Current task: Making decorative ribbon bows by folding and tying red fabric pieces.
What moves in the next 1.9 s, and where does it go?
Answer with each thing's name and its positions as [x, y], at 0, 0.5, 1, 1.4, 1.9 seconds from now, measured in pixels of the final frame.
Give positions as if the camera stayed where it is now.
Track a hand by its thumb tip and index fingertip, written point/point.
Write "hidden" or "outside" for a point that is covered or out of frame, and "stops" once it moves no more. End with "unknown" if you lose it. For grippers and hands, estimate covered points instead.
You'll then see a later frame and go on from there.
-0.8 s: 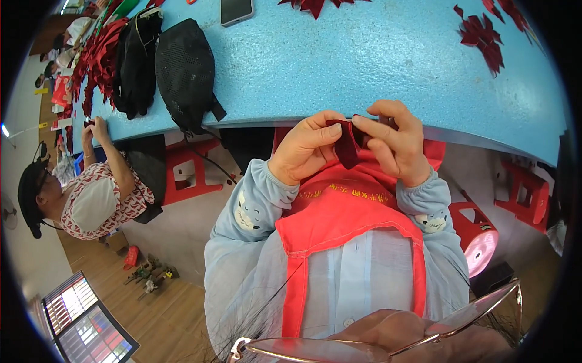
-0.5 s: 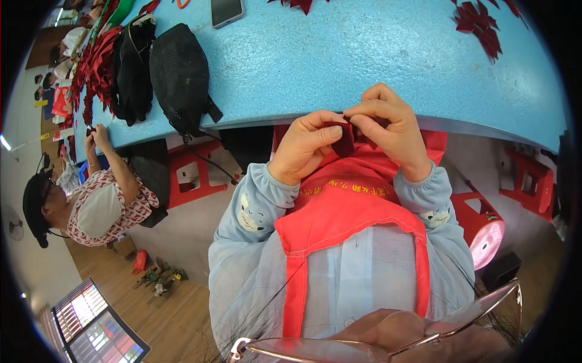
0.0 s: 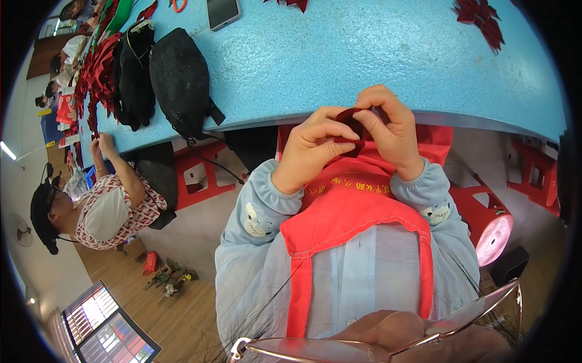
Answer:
left hand: [349, 144]/[354, 134] [350, 135]/[355, 124] [345, 134]/[348, 120] [350, 138]/[355, 126] [342, 131]/[357, 124]
right hand: [360, 116]/[359, 108] [364, 113]/[362, 108] [367, 106]/[364, 99] [368, 106]/[365, 96] [364, 113]/[366, 104]

